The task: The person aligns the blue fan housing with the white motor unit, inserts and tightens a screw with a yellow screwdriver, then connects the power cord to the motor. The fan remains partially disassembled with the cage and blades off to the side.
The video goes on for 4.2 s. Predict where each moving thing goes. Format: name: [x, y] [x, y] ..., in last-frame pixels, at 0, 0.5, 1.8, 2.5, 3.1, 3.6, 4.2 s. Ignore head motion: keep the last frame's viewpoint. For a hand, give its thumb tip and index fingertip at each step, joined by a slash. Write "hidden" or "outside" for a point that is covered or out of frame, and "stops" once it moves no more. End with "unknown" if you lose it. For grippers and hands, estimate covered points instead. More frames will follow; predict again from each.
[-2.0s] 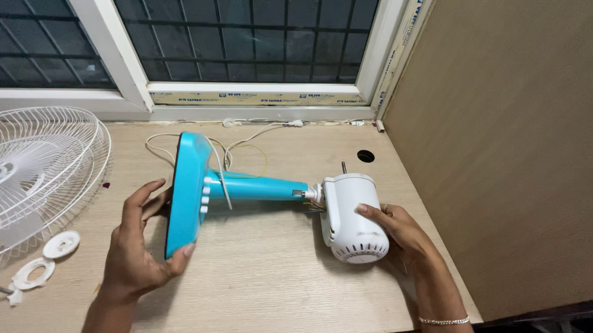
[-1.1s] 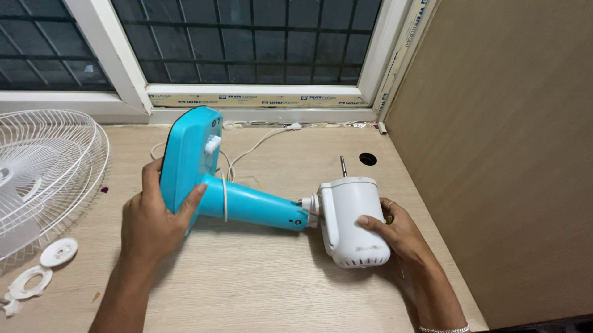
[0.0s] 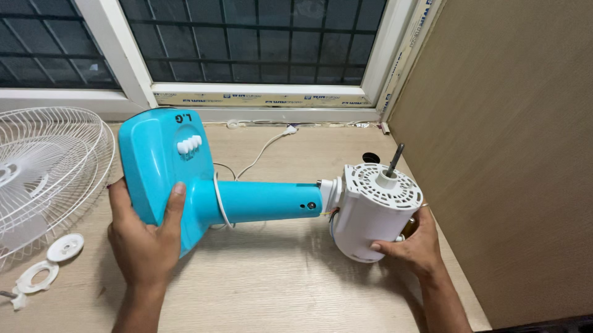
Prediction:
blue fan base and stand: [196, 190] [190, 189] [181, 182] stops
white fan motor unit: [372, 210] [368, 206] [340, 189] stops
white power cord with plug: [233, 176] [233, 176] [233, 176] [233, 176] [186, 257] [202, 272] [195, 299]
yellow screwdriver: [409, 228] hidden [374, 202] [379, 216] [321, 235] [284, 247] [266, 247]
left hand: [182, 188]/[142, 174] [182, 209]/[134, 204] [186, 206]/[145, 199] [184, 218]/[145, 228] [200, 231]/[200, 233] [167, 227]/[184, 218] [196, 255]/[149, 230]
right hand: [372, 244]/[400, 195] [364, 247]/[385, 182] [341, 231]/[365, 166] [341, 207]/[344, 200] [246, 255]/[225, 213] [231, 258]/[236, 240] [239, 261]/[238, 253]

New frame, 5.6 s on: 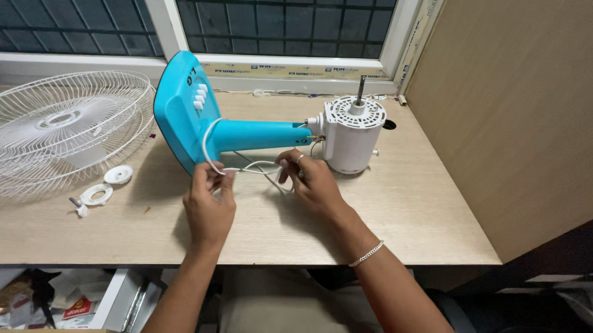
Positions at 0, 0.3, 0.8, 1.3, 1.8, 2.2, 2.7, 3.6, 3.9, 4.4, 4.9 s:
white power cord with plug: [246, 169] [243, 177] [245, 169] [245, 169] [250, 179] [246, 182] [244, 173] [238, 134] [250, 148] [231, 176] [285, 144]
left hand: [234, 172]/[220, 166] [215, 171]/[208, 166] [210, 168]/[199, 156] [233, 173]/[202, 154] [260, 189]/[216, 146] [250, 186]/[209, 145] [241, 179]/[197, 138] [273, 153]/[261, 132] [237, 177]/[230, 173] [256, 193]/[246, 180] [73, 245]/[93, 253]
right hand: [285, 165]/[280, 163] [294, 175]/[281, 160] [294, 163]/[290, 165] [292, 157]/[295, 153] [285, 168]/[275, 165] [291, 173]/[281, 151] [273, 175]/[268, 162] [266, 197]/[265, 166] [273, 176]/[283, 160] [260, 211]/[255, 192] [301, 147]/[300, 146]

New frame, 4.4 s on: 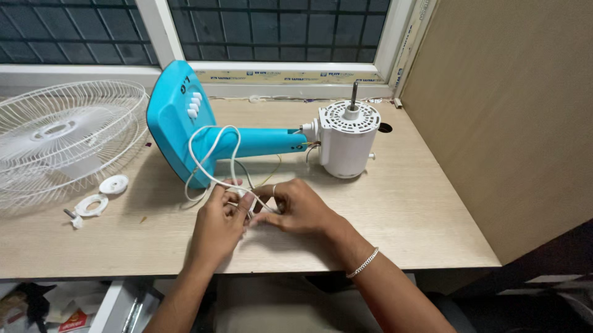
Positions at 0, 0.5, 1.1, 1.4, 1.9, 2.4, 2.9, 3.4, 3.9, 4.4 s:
blue fan base and stand: [204, 134] [204, 134] [204, 134] [204, 134] [204, 134] [194, 126] [192, 137] [193, 140] [199, 146] [199, 146]
white power cord with plug: [227, 180] [281, 148] [266, 187] [265, 186] [202, 196] [281, 190] [297, 185] [298, 188] [209, 91] [230, 109]
yellow screwdriver: hidden [315, 169] [308, 171] [307, 170] [276, 164] [239, 156] [244, 155] [252, 169] [286, 186] hidden
left hand: [253, 197]/[243, 184] [69, 253]/[89, 261] [136, 184]/[133, 170] [186, 205]/[175, 194] [194, 208]/[186, 203] [190, 208]/[184, 196] [159, 171]/[157, 169] [152, 100]/[149, 109] [127, 34]/[133, 44] [159, 62]/[153, 67]
right hand: [257, 215]/[251, 195] [297, 150]/[296, 149] [285, 160]/[294, 147] [285, 158]/[292, 149] [216, 165]/[240, 134] [129, 172]/[173, 76] [156, 153]/[194, 88] [156, 176]/[190, 102] [210, 186]/[221, 152] [258, 190]/[271, 178]

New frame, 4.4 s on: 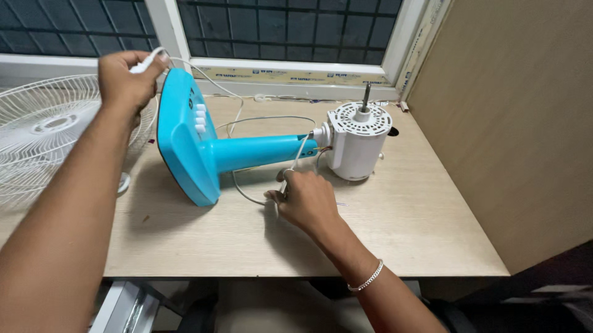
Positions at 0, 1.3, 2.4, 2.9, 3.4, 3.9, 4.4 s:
white power cord with plug: [239, 111] [310, 177] [283, 211] [323, 231] [339, 212] [327, 201] [387, 145]
yellow screwdriver: hidden [368, 230] [360, 246] [378, 233] [431, 211] [390, 239] [452, 177]
left hand: [166, 59]/[160, 64] [194, 112]/[216, 118] [267, 215]/[279, 198] [293, 239]/[303, 225] [306, 230]/[310, 214] [306, 152]/[314, 160] [345, 222]/[359, 154]
right hand: [266, 196]/[280, 184] [306, 214]/[314, 213] [305, 243]/[296, 242] [352, 246]/[344, 221] [397, 194]/[393, 198] [348, 229]/[349, 196] [413, 148]/[401, 156]

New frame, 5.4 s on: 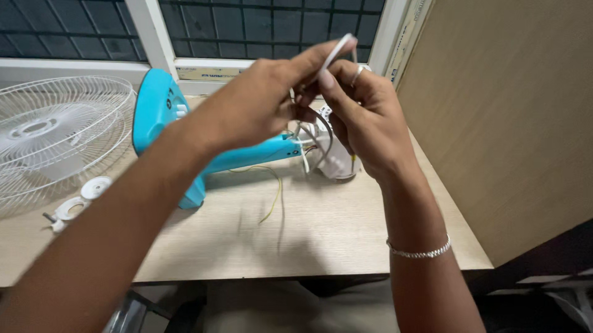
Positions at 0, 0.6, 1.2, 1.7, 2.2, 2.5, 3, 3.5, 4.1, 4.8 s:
blue fan base and stand: [171, 125] [171, 125] [171, 125] [190, 153] [190, 160] [186, 146] [188, 140] stops
white power cord with plug: [320, 116] [231, 41] [212, 117] [217, 121] stops
yellow screwdriver: [352, 155] [381, 159] [344, 178] [362, 172] [365, 175] [365, 171] [368, 191] [371, 211] [386, 226] [386, 226]
screw with white wing knob: [55, 222] [55, 222] [55, 222] [55, 222] [55, 222] [55, 222] [55, 222] [55, 222] [35, 225] [49, 239]
left hand: [311, 110]/[350, 35] [202, 44]/[193, 36] [161, 97]/[165, 100] [133, 102]/[139, 106] [213, 201]/[198, 191] [205, 182]/[192, 174] [203, 180]/[188, 169] [181, 198]/[147, 169] [70, 231]/[57, 229] [78, 235]/[55, 243]
right hand: [325, 73]/[308, 87] [348, 127]/[353, 120] [311, 179]/[312, 175] [334, 167]/[341, 164] [333, 173]/[369, 140] [332, 175]/[367, 150] [332, 179]/[373, 153] [369, 213]/[365, 195] [323, 203]/[320, 196] [280, 233]/[279, 229]

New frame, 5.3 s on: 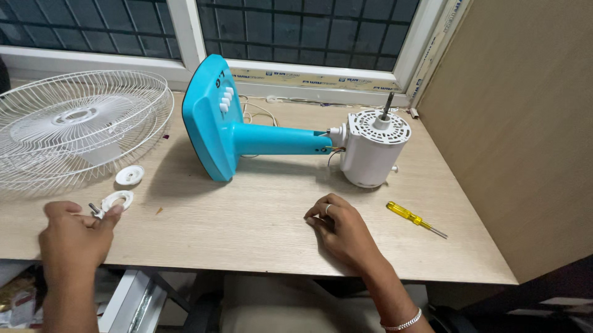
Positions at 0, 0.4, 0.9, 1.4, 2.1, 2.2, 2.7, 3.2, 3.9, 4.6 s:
screw with white wing knob: [96, 211] [99, 210] [303, 193] [326, 163] [318, 156] stops
left hand: [119, 213]/[82, 217] [94, 207]/[88, 217] [294, 189]/[295, 190] [314, 153]/[323, 166] [275, 134]/[300, 136] [281, 133]/[305, 137] stops
right hand: [308, 222]/[307, 219] [308, 221]/[308, 218] [305, 216]/[312, 185] [332, 168]/[331, 161] [317, 156]/[324, 149] [316, 156]/[324, 148] [315, 153]/[320, 164] [319, 165]/[324, 149] [309, 175]/[313, 167] [315, 175]/[319, 166]

